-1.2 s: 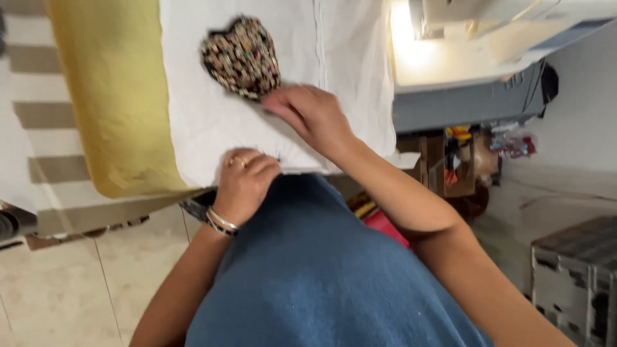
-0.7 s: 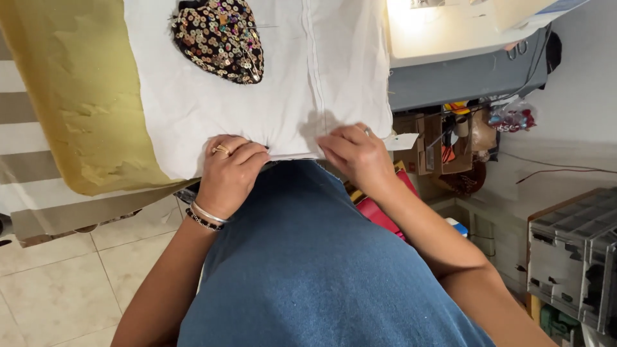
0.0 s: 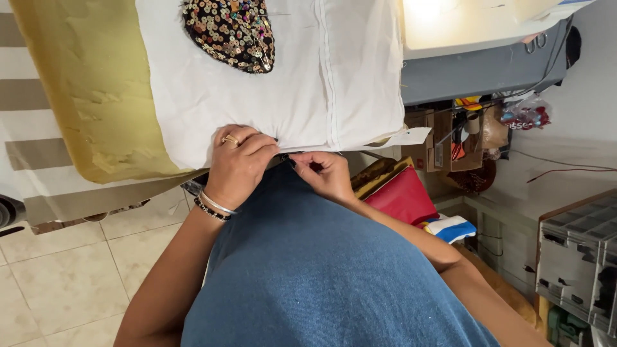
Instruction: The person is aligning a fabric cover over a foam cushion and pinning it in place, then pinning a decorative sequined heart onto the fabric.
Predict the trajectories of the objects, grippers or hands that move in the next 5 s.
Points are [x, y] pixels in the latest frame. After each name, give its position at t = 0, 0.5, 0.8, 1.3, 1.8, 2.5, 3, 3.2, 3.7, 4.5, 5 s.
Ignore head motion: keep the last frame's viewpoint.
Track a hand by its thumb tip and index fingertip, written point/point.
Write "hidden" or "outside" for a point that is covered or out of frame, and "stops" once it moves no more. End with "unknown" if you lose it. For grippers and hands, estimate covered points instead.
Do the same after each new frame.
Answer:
white fabric cover: [280, 82] [277, 79] [279, 79] [276, 78] [278, 79] [279, 80] [278, 78] [281, 77] [286, 66] [276, 60] [249, 75]
beige and white striped fabric: [34, 135] [34, 135] [34, 135] [34, 135] [34, 135] [34, 135] [34, 135] [34, 135] [34, 135] outside outside
left hand: [275, 146]/[274, 150] [275, 149]/[276, 152] [274, 148]/[277, 153] [274, 148]/[274, 153] [272, 149]/[274, 153] [269, 149]/[273, 151] [267, 149]/[269, 153] [268, 148]/[269, 153] [271, 148]/[269, 156] [123, 207]/[130, 200] [81, 200]/[85, 202]
right hand: [294, 164]/[293, 158] [293, 163]/[292, 158] [297, 159]/[294, 156] [302, 163]/[302, 164] [294, 156]/[295, 157] [294, 152]/[288, 150] [290, 154]/[290, 152] [289, 155]/[292, 153] [289, 152]/[294, 153] [231, 173]/[228, 159] [158, 192]/[159, 187]

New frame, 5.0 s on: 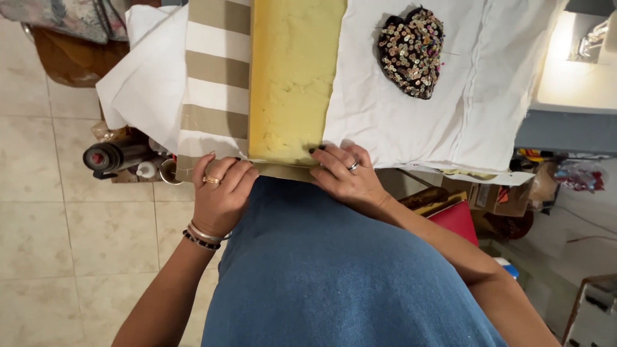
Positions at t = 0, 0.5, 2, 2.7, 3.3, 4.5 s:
beige and white striped fabric: [217, 96] [212, 90] [218, 78] [216, 79] [221, 68] [226, 62]
left hand: [253, 168]/[254, 171] [283, 153]/[309, 125] [274, 146]/[266, 144] [282, 154]/[269, 143] [306, 150]/[299, 143] [320, 154]/[317, 160]
right hand: [311, 176]/[311, 172] [303, 169]/[306, 175] [305, 150]/[315, 152] [306, 147]/[316, 148] [309, 148]/[317, 148] [374, 153]/[362, 143]

